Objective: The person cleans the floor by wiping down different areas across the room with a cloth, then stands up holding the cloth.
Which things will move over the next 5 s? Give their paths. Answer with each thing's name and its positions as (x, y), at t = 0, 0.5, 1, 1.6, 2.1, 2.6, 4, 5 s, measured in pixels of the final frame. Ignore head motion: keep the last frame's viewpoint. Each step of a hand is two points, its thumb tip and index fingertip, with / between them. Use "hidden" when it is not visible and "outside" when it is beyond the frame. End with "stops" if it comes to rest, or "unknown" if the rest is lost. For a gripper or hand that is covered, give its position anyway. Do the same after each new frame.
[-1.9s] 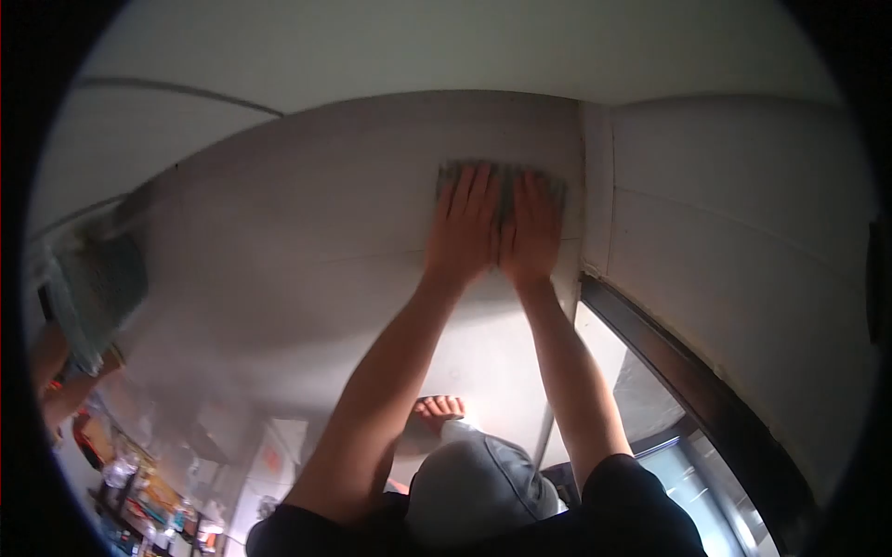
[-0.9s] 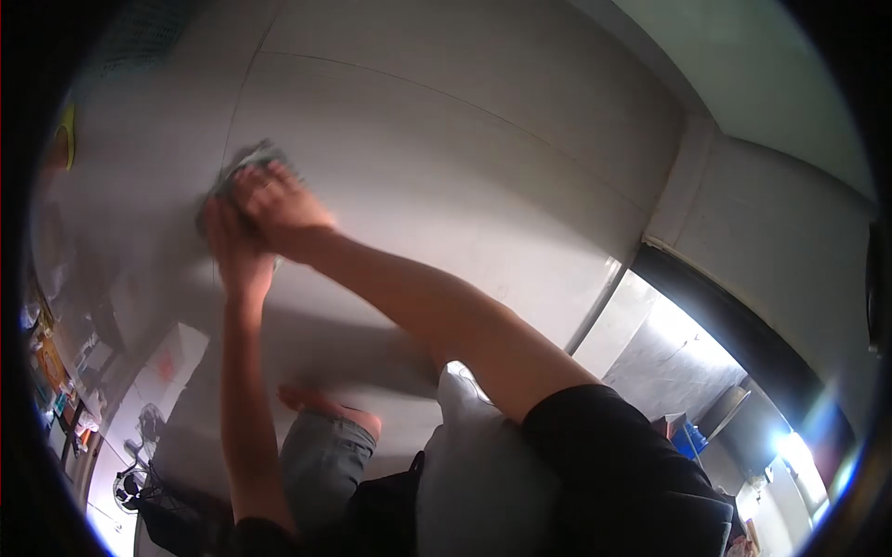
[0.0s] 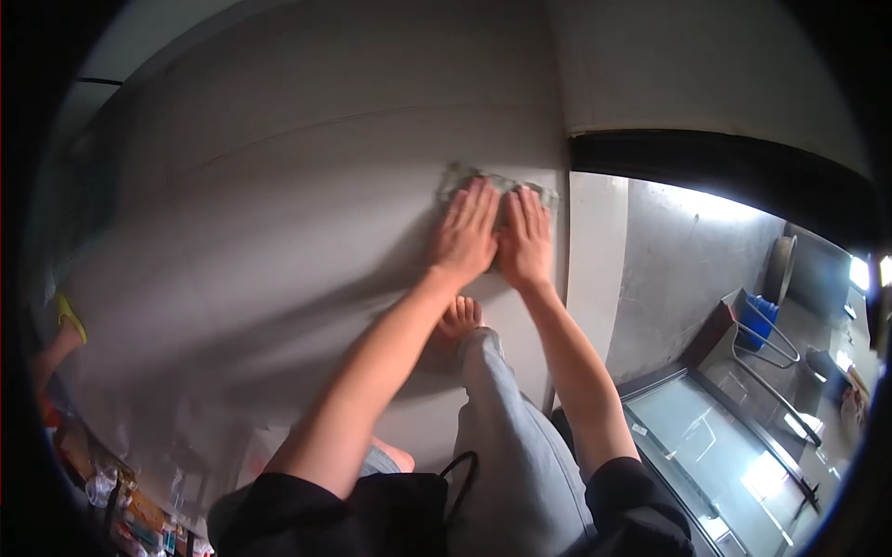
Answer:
green-gray cleaning cloth: (500, 209) (224, 329) (272, 267) (523, 224) (211, 254) (203, 357) (370, 286) (513, 197)
left hand: (496, 233)/(493, 189) (244, 336)/(212, 342) (311, 294)/(271, 270) (507, 248)/(522, 205) (230, 264)/(189, 258) (200, 359)/(183, 370) (354, 292)/(360, 264) (501, 199)/(497, 158)
right hand: (502, 232)/(513, 194) (238, 332)/(208, 323) (289, 284)/(262, 263) (525, 246)/(543, 216) (228, 252)/(197, 237) (193, 373)/(179, 368) (359, 302)/(372, 261) (515, 195)/(521, 164)

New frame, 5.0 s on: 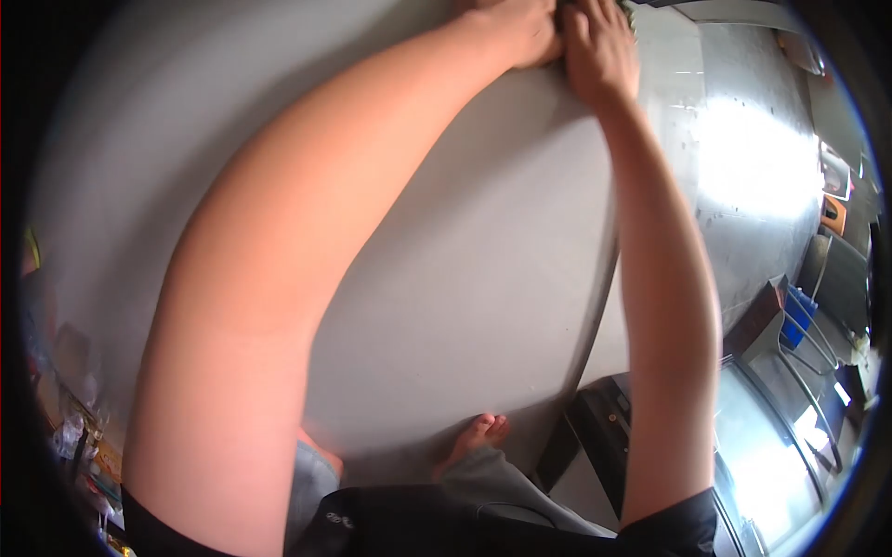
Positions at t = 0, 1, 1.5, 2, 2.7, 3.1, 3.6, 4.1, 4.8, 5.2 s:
green-gray cleaning cloth: (571, 17) (427, 369) (436, 120) (404, 270) (386, 392) (336, 206) (335, 214) (335, 222) (269, 289) (210, 115)
left hand: (555, 5)/outside (415, 409)/(421, 364) (427, 159)/(418, 73) unknown
right hand: (576, 8)/outside (415, 404)/(431, 360) (431, 138)/(441, 68) unknown

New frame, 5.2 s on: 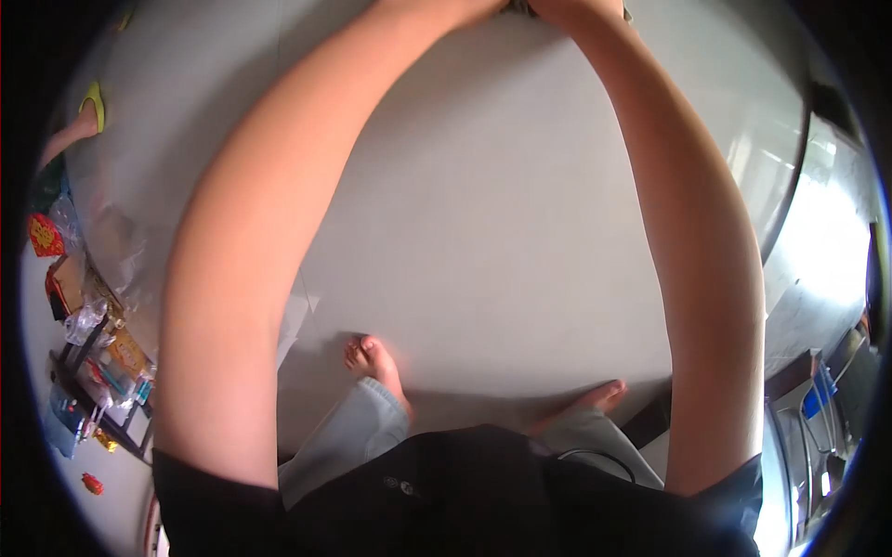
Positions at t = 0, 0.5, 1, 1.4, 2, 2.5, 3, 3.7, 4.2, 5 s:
green-gray cleaning cloth: (521, 7) (528, 54) (455, 337) (441, 128) outside (397, 235) (344, 231) outside (446, 308) (438, 314)
left hand: outside (516, 70)/(518, 8) (453, 369)/(442, 324) (432, 145)/(415, 77) outside (399, 263)/(378, 204) (357, 251)/(310, 216) outside (417, 340)/(440, 300) (428, 336)/(415, 295)
right hand: outside (525, 66)/(535, 13) (462, 357)/(458, 325) (431, 152)/(437, 90) outside (396, 267)/(395, 217) (346, 262)/(321, 218) outside (422, 325)/(451, 299) (425, 343)/(429, 302)

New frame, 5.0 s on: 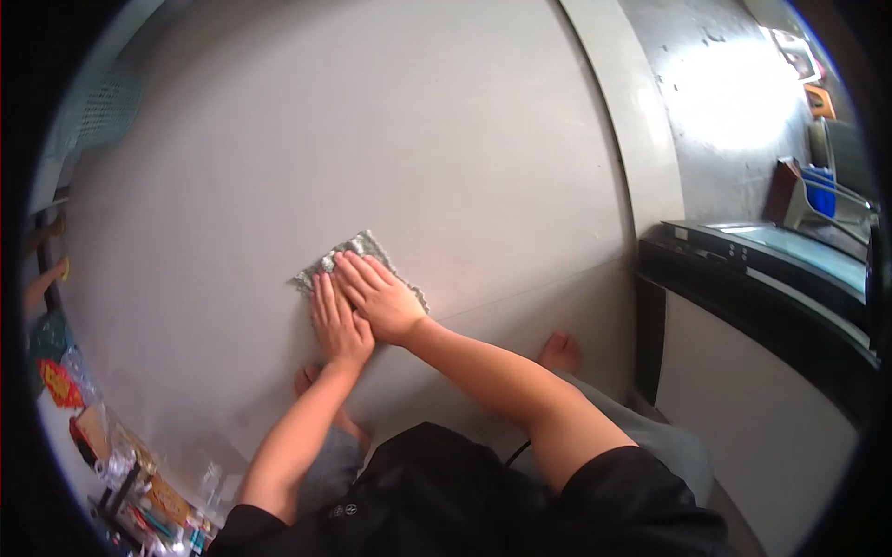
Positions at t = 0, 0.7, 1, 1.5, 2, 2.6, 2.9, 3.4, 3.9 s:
green-gray cleaning cloth: (353, 283) (392, 324) (401, 319) (397, 331) (340, 369) (302, 173) (564, 233) (522, 236) (429, 278)
left hand: (357, 310)/(330, 277) (404, 354)/(382, 319) (412, 354)/(394, 323) (414, 374)/(392, 340) (375, 397)/(332, 369) (319, 185)/(287, 153) (559, 268)/(567, 228) (517, 265)/(513, 222) (440, 312)/(418, 266)
right hand: (351, 311)/(337, 270) (399, 350)/(389, 316) (404, 341)/(394, 312) (405, 361)/(395, 326) (358, 390)/(336, 363) (303, 192)/(290, 154) (545, 263)/(570, 231) (514, 251)/(539, 221) (428, 299)/(431, 260)

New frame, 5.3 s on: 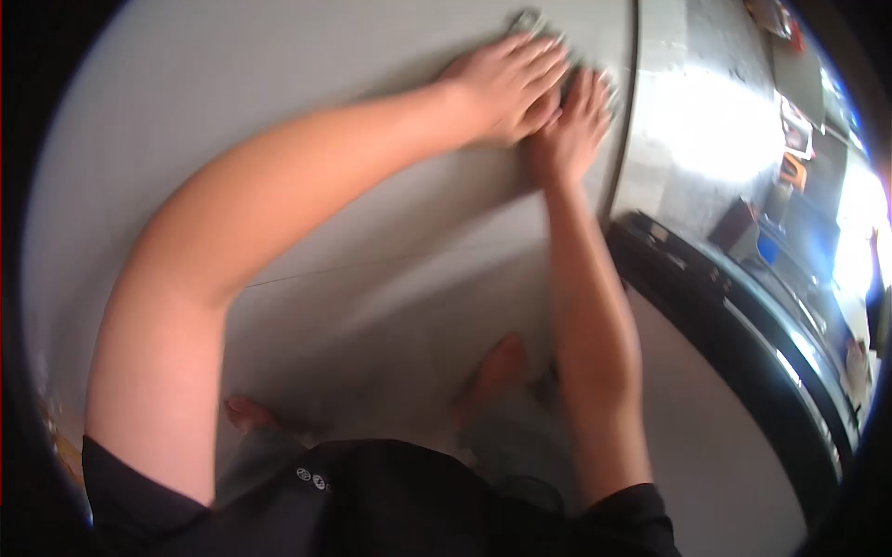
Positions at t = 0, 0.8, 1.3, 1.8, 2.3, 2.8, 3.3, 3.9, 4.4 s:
green-gray cleaning cloth: (562, 81) (445, 312) (541, 357) (520, 338) (350, 335) (304, 422) (331, 445) (356, 465) (384, 460)
left hand: (546, 111)/(558, 62) (422, 372)/(437, 327) (498, 381)/(536, 359) (517, 366)/(530, 338) (360, 365)/(335, 340) (327, 420)/(295, 415) unknown
right hand: (545, 91)/(586, 70) (440, 343)/(446, 304) (522, 363)/(552, 348) (510, 353)/(536, 332) (367, 360)/(353, 330) (329, 425)/(303, 421) unknown

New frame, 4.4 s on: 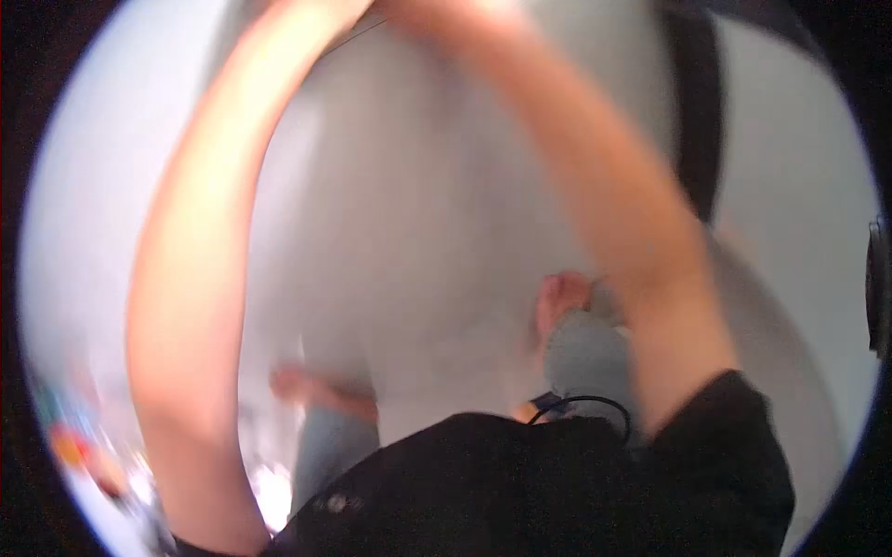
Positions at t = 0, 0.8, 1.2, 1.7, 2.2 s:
green-gray cleaning cloth: (472, 375) (530, 349) (524, 393) (478, 255) hidden

